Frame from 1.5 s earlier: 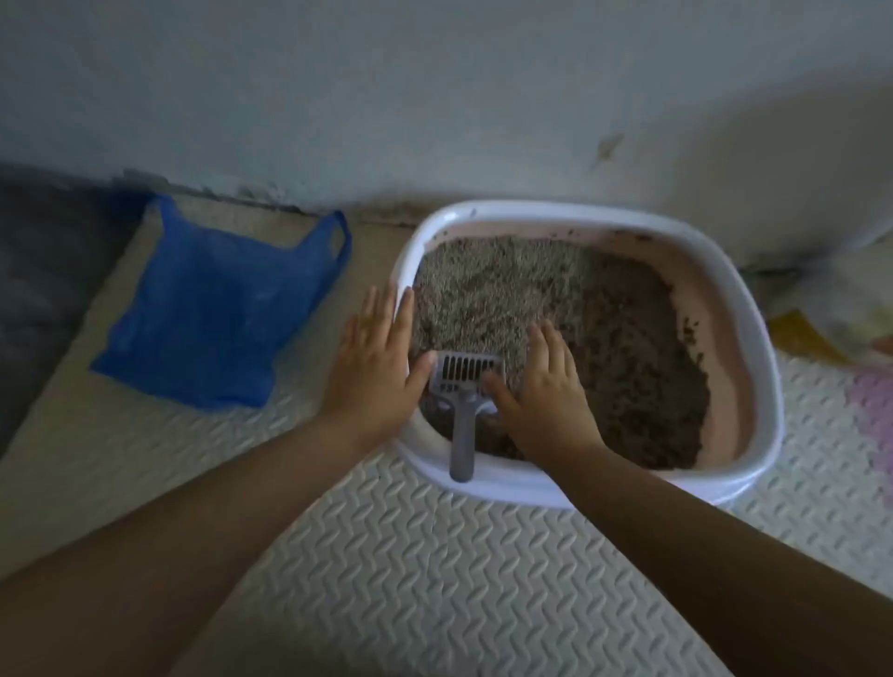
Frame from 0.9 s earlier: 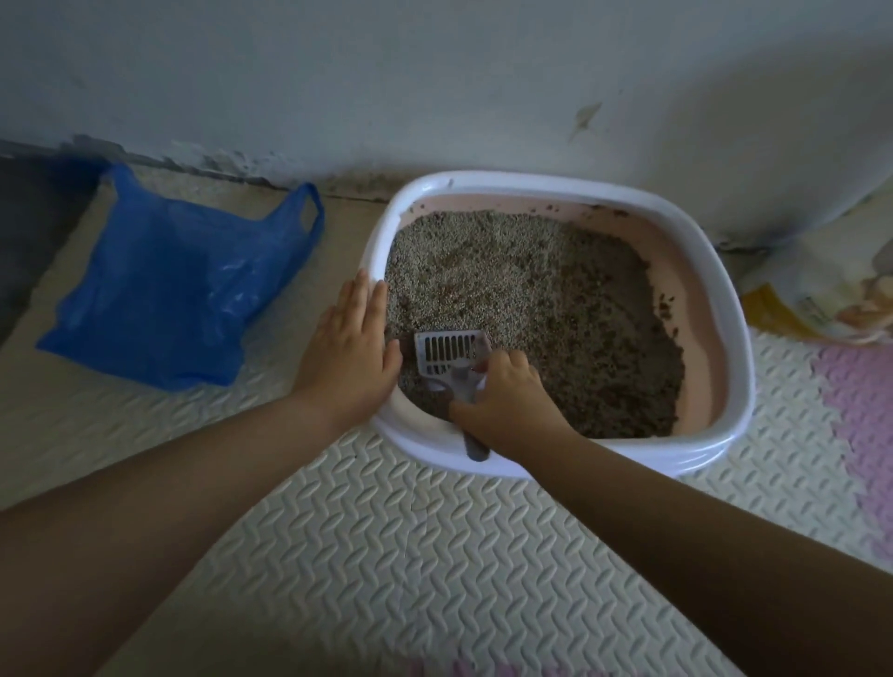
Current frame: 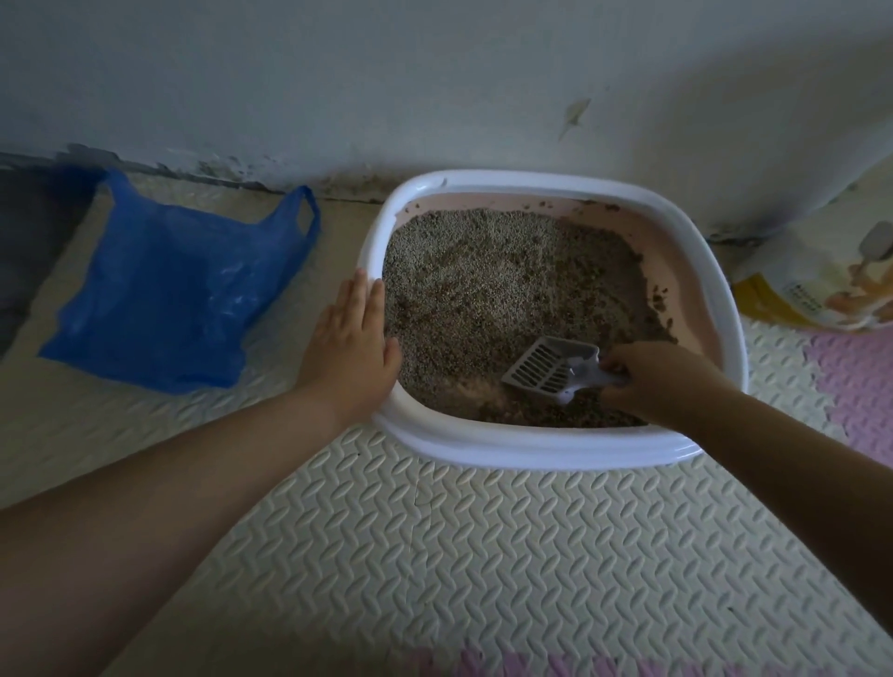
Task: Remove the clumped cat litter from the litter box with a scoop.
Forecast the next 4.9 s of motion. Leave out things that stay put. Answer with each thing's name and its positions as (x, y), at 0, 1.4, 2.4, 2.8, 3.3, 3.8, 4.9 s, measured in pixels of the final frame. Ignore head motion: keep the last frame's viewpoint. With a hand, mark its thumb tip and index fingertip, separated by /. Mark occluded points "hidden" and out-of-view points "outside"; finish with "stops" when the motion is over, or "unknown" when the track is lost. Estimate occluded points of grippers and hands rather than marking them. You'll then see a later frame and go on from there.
gray slotted litter scoop: (565, 371) (529, 281) (531, 268) (577, 301) (599, 363) (521, 284) (643, 283)
left hand: (393, 334)/(376, 278) (393, 337)/(374, 276) (394, 336)/(373, 276) (397, 336)/(373, 274) (409, 320)/(376, 262) stops
right hand: (608, 387)/(606, 387) (546, 322)/(548, 303) (552, 324)/(556, 301) (605, 343)/(607, 329) (630, 386)/(631, 373) (534, 307)/(543, 301) (662, 342)/(663, 322)

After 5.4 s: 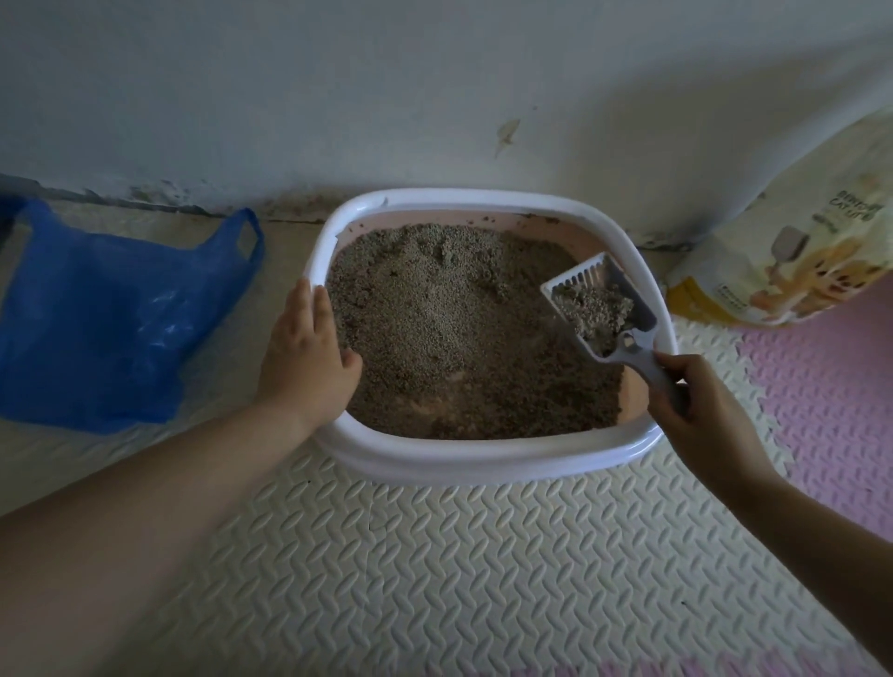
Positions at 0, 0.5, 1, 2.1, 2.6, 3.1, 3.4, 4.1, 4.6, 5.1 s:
gray slotted litter scoop: (618, 332) (596, 344) (573, 358) (485, 340) (403, 314) (392, 289) (439, 282) (485, 315) (448, 269) (467, 277)
right hand: (648, 398)/(647, 365) (632, 409)/(628, 376) (621, 412)/(613, 383) (521, 367)/(518, 351) (436, 328)/(440, 320) (423, 318)/(425, 301) (464, 327)/(468, 305) (508, 350)/(511, 343) (458, 293)/(467, 290) (480, 321)/(483, 304)

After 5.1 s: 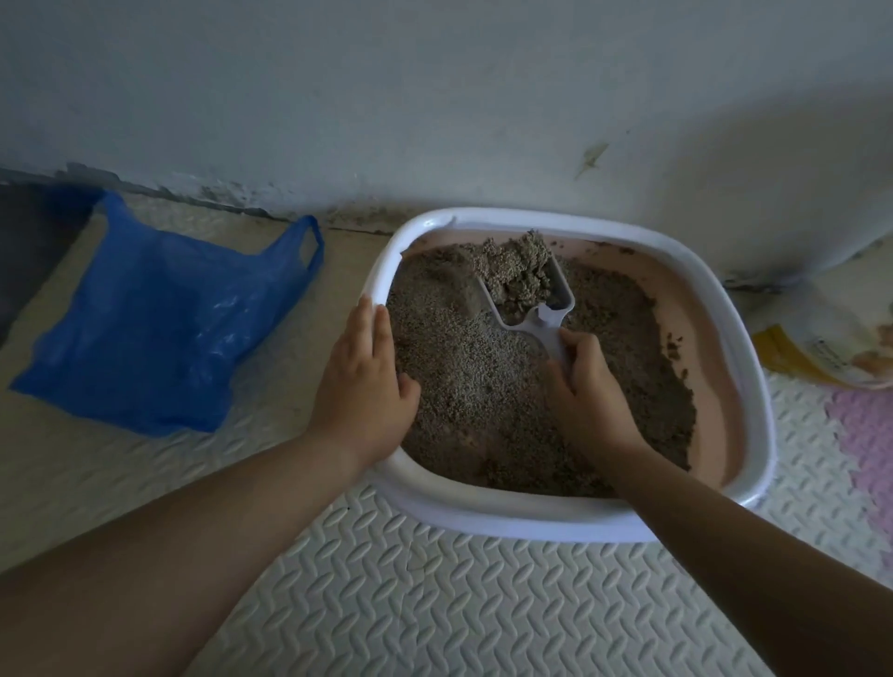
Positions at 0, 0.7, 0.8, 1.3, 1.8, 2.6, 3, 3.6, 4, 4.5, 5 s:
gray slotted litter scoop: (537, 310) (582, 332) (593, 329) (563, 341) (552, 348) (456, 313) (441, 304) (443, 329) (456, 358) (441, 352) (377, 361)
blue plastic bag: (156, 321) (156, 321) (156, 321) (156, 321) (156, 321) (156, 321) (159, 315) (176, 347) (172, 409) (165, 408) (191, 427)
left hand: (408, 367)/(380, 301) (410, 369)/(379, 302) (410, 369)/(379, 302) (410, 366)/(381, 300) (409, 364)/(381, 300) (266, 309)/(241, 253) (261, 307)/(252, 258) (185, 396)/(214, 377) (195, 440)/(206, 417) (248, 399)/(234, 362) (151, 374)/(129, 353)
right hand: (548, 358)/(552, 340) (604, 394)/(609, 369) (609, 394)/(613, 368) (587, 402)/(588, 382) (580, 404)/(580, 385) (469, 362)/(478, 342) (453, 354)/(463, 337) (465, 384)/(474, 361) (482, 411)/(490, 389) (466, 405)/(475, 381) (424, 410)/(419, 385)

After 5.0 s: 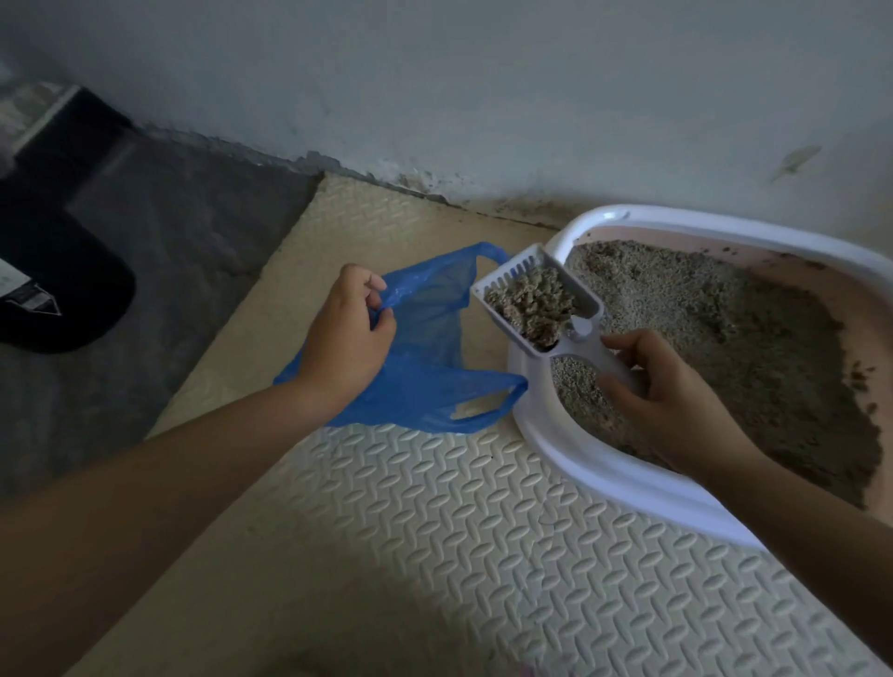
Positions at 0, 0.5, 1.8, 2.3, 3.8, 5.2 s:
gray slotted litter scoop: (562, 325) (463, 365) (374, 344) (412, 337) (614, 346) (652, 394)
blue plastic bag: (398, 356) (377, 382) (352, 380) (353, 379) (352, 368) (438, 372)
left hand: (385, 309)/(380, 289) (360, 323)/(353, 303) (336, 333)/(328, 310) (346, 333)/(339, 311) (420, 391)/(441, 390) (422, 320)/(458, 284)
right hand: (598, 373)/(598, 351) (511, 392)/(499, 360) (419, 347)/(401, 332) (463, 354)/(460, 336) (692, 391)/(679, 373) (707, 427)/(712, 416)

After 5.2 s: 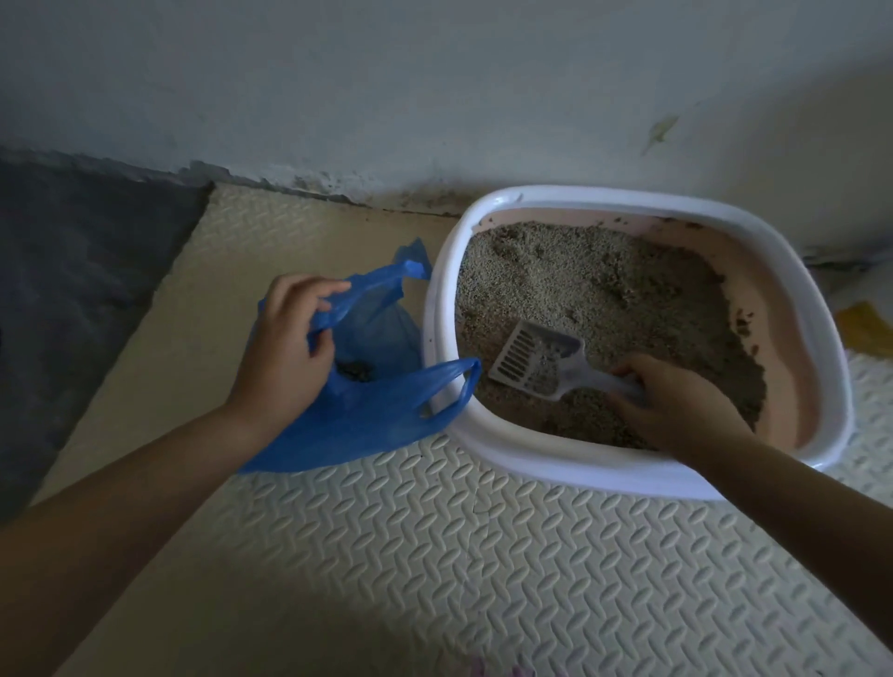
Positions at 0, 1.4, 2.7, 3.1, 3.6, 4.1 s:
gray slotted litter scoop: (561, 368) (595, 280) (635, 319) (623, 280) (636, 288) (632, 293)
left hand: (318, 329)/(346, 286) (347, 348)/(380, 314) (414, 374)/(470, 343) (420, 381)/(470, 348) (411, 377)/(471, 343) (407, 377)/(474, 339)
right hand: (611, 392)/(616, 381) (611, 342)/(619, 327) (652, 343)/(662, 341) (628, 310)/(647, 311) (645, 343)/(656, 337) (650, 354)/(663, 346)

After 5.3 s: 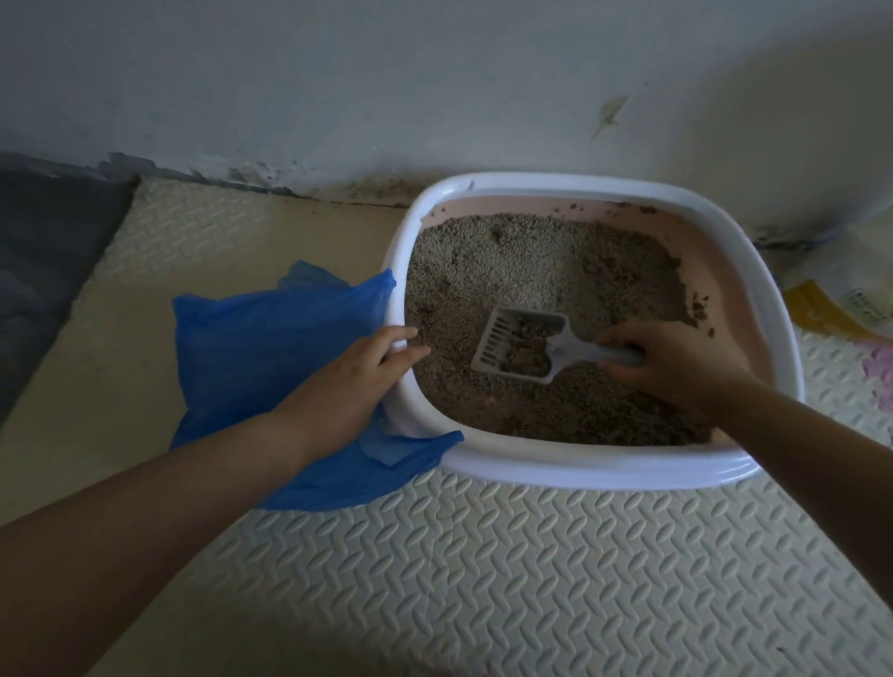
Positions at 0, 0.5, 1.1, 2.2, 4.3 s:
gray slotted litter scoop: (547, 349) (465, 307) (521, 283) (558, 301) (635, 333)
right hand: (605, 364)/(601, 357) (506, 317)/(507, 308) (559, 330)/(559, 314) (572, 346)/(578, 341) (644, 378)/(645, 382)

